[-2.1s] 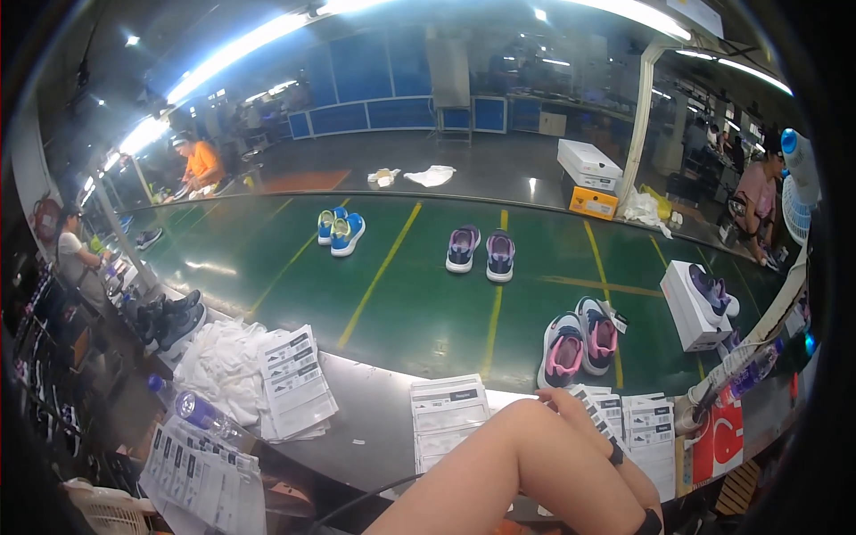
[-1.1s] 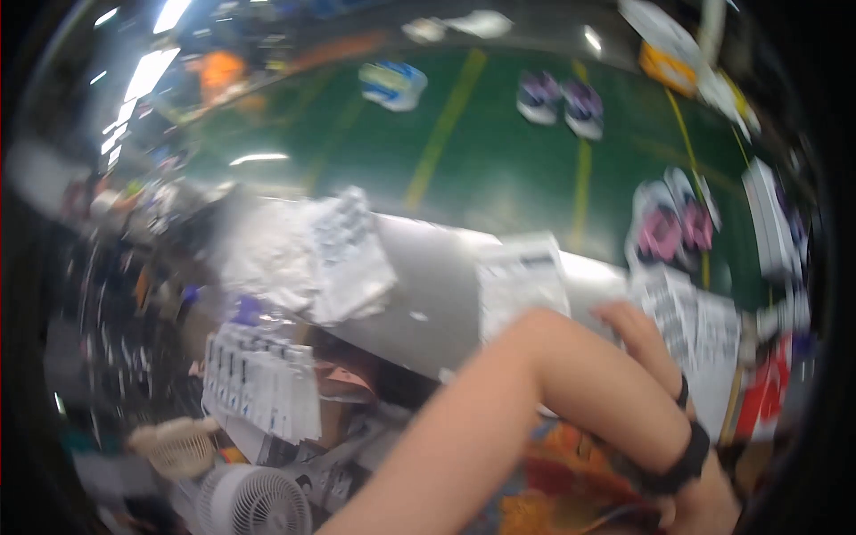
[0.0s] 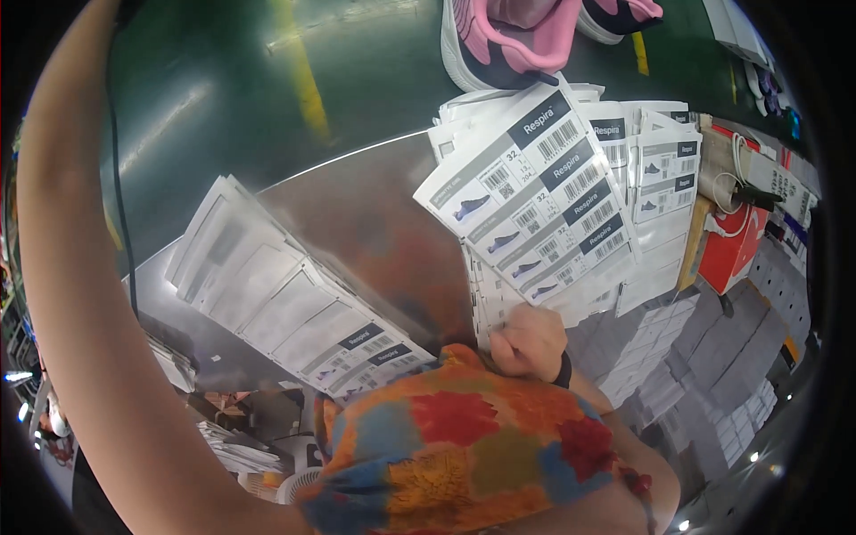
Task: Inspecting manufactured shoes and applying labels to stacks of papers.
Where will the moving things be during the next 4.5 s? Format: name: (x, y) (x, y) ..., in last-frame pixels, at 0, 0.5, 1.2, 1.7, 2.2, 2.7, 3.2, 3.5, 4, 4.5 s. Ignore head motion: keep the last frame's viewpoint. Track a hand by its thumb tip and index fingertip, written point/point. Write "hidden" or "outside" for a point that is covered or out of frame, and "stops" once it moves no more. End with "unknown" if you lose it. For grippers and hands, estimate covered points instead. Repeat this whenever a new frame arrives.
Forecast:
black and purple sneaker: hidden hidden (318, 324) (312, 311) (339, 354) (348, 415) (345, 429) (342, 427) (347, 380) (351, 433)
black and purple sneaker: hidden hidden (412, 352) (437, 394) (435, 398) (423, 442) (424, 437) (420, 427) (428, 350) (446, 402)
right hand: (490, 329)/(504, 337) (480, 324)/(497, 334) (483, 267)/(525, 227) (434, 395)/(462, 328) (453, 384)/(475, 353) (429, 379)/(427, 379) (378, 358)/(385, 337) (387, 361)/(398, 340) (482, 402)/(477, 314) (491, 451)/(502, 359)

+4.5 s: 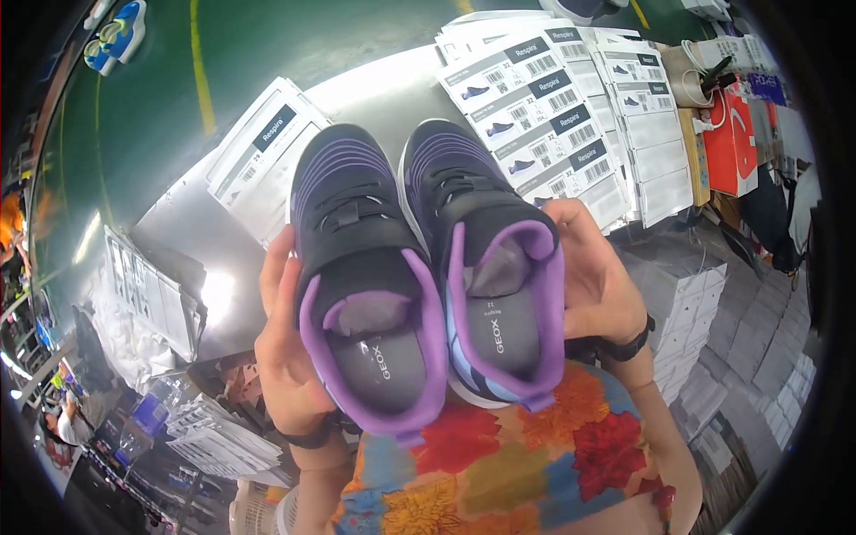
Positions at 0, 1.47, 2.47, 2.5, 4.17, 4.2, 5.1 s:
black and purple sneaker: (364, 278) outside outside stops
black and purple sneaker: (484, 261) outside outside outside outside outside outside
barcode label with purple shoe picture: (575, 186) hidden (570, 157) (569, 156) (609, 254) (605, 250) hidden
left hand: (330, 373)/(306, 240) (273, 26)/outside (572, 182)/(565, 113) (570, 183)/(563, 114) outside outside (469, 150)/(486, 78)
right hand: (555, 332)/(535, 214) outside (592, 163)/(590, 134) (591, 163)/(589, 136) (653, 248)/(657, 272) (650, 244)/(654, 267) (573, 179)/(582, 188)

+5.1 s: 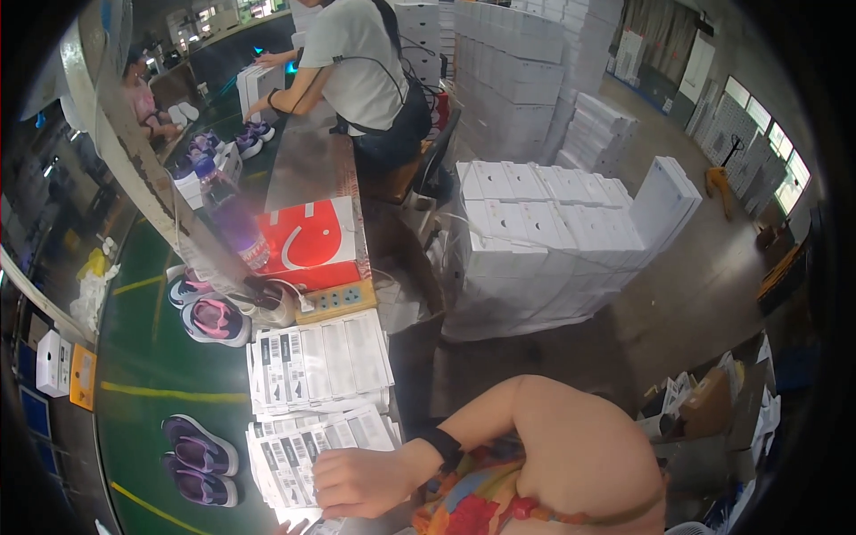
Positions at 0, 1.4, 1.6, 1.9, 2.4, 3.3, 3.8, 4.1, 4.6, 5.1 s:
barcode label with purple shoe picture: hidden (288, 506) (293, 507) (292, 515) (280, 521) (254, 534) (180, 378) (166, 408) stops
left hand: outside/(289, 525) (309, 530)/(306, 521) (312, 533)/(312, 525) outside/(305, 522) outside/(265, 522) outside outside outside outside outside
right hand: (331, 513)/(338, 503) (285, 473)/(279, 465) (285, 472)/(268, 460) (291, 479)/(287, 476) (249, 495)/(239, 479) (269, 477)/(258, 473) (185, 374)/(177, 335) (285, 470)/(228, 432) (369, 490)/(330, 476) outside/(341, 520)

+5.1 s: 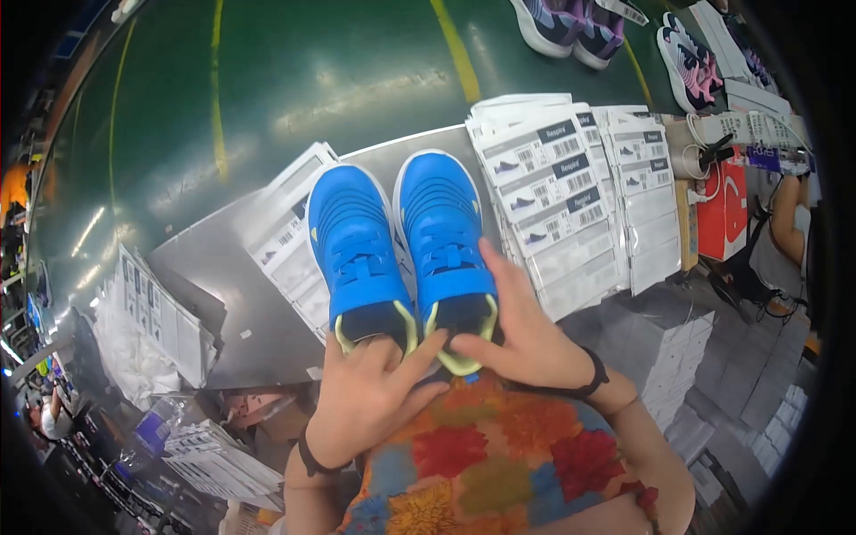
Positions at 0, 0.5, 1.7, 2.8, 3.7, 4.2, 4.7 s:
blue and lime sneaker: (358, 265) (379, 316) (382, 298) (350, 305) (188, 209) stops
blue and lime sneaker: (445, 254) (462, 307) (462, 291) (517, 290) (266, 174) stops
left hand: (426, 389)/(427, 351) (374, 297)/(350, 270) (392, 349)/(364, 269) (388, 256)/(338, 137) (279, 390)/(250, 355) (255, 475)/(250, 479) (249, 485)/(248, 477)
right hand: (457, 349)/(486, 247) (448, 260)/(453, 236) (484, 339)/(474, 269) (582, 301)/(566, 239) outside (212, 306)/(180, 300) (238, 438)/(219, 455)

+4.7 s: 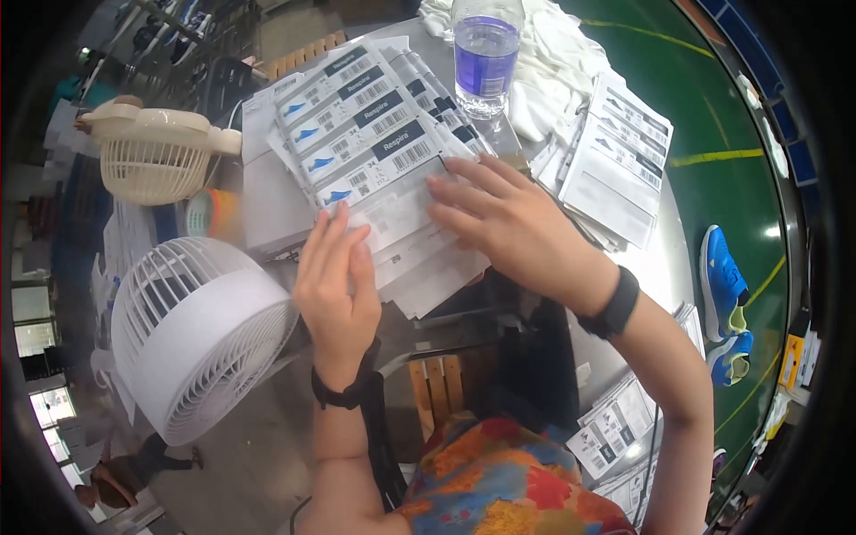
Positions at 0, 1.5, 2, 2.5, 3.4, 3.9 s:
stack of label sheets with blue shoe pictures: (374, 167) (412, 172) (395, 191) (395, 173) (378, 177) (365, 171)
left hand: (360, 242)/(362, 230) (348, 178)/(339, 191) (305, 182)/(309, 181) (388, 244)/(366, 200) (324, 205)/(319, 196) (315, 210)/(315, 202)
right hand: (477, 243)/(453, 204) (522, 174)/(522, 167) (501, 199)/(511, 196) (480, 132)/(468, 148) (454, 210)/(481, 186) (428, 195)/(441, 167)

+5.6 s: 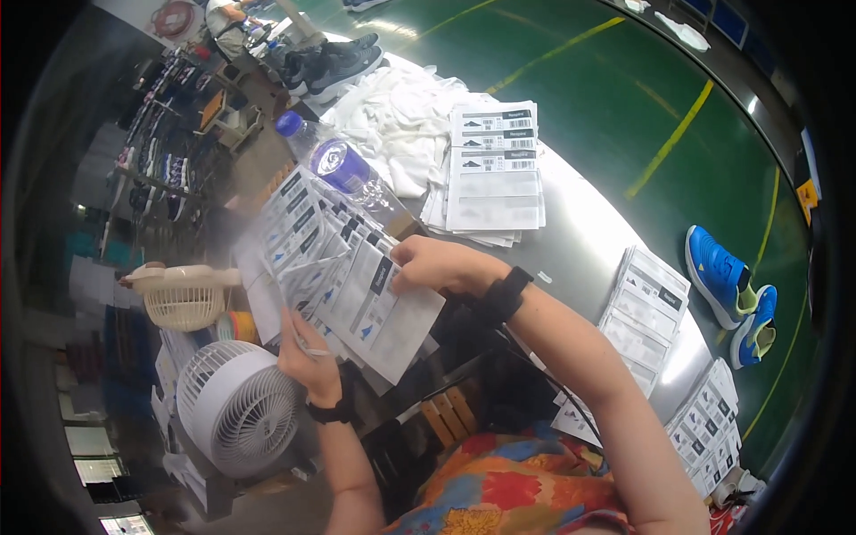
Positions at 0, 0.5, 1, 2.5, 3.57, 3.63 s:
stack of label sheets with blue shoe pictures: (301, 254) (307, 248) (317, 252) (306, 241) (541, 312) (541, 312)
partly used label sheet: (381, 308) (398, 300) (406, 310) (453, 308) (709, 344) (706, 322)
barcode label with blue shoe picture: (377, 302) (398, 292) hidden (475, 330) (697, 423) (708, 480)
left hand: (297, 316)/(287, 308) (329, 327)/(304, 299) (397, 330)/(382, 284) (371, 323)/(334, 275) (697, 325)/(694, 319) (691, 313)/(688, 308)
right hand: (397, 291)/(390, 285) (408, 272)/(411, 271) (386, 281)/(377, 266) (483, 294)/(473, 276) (703, 470)/(714, 468) (727, 488)/(732, 479)

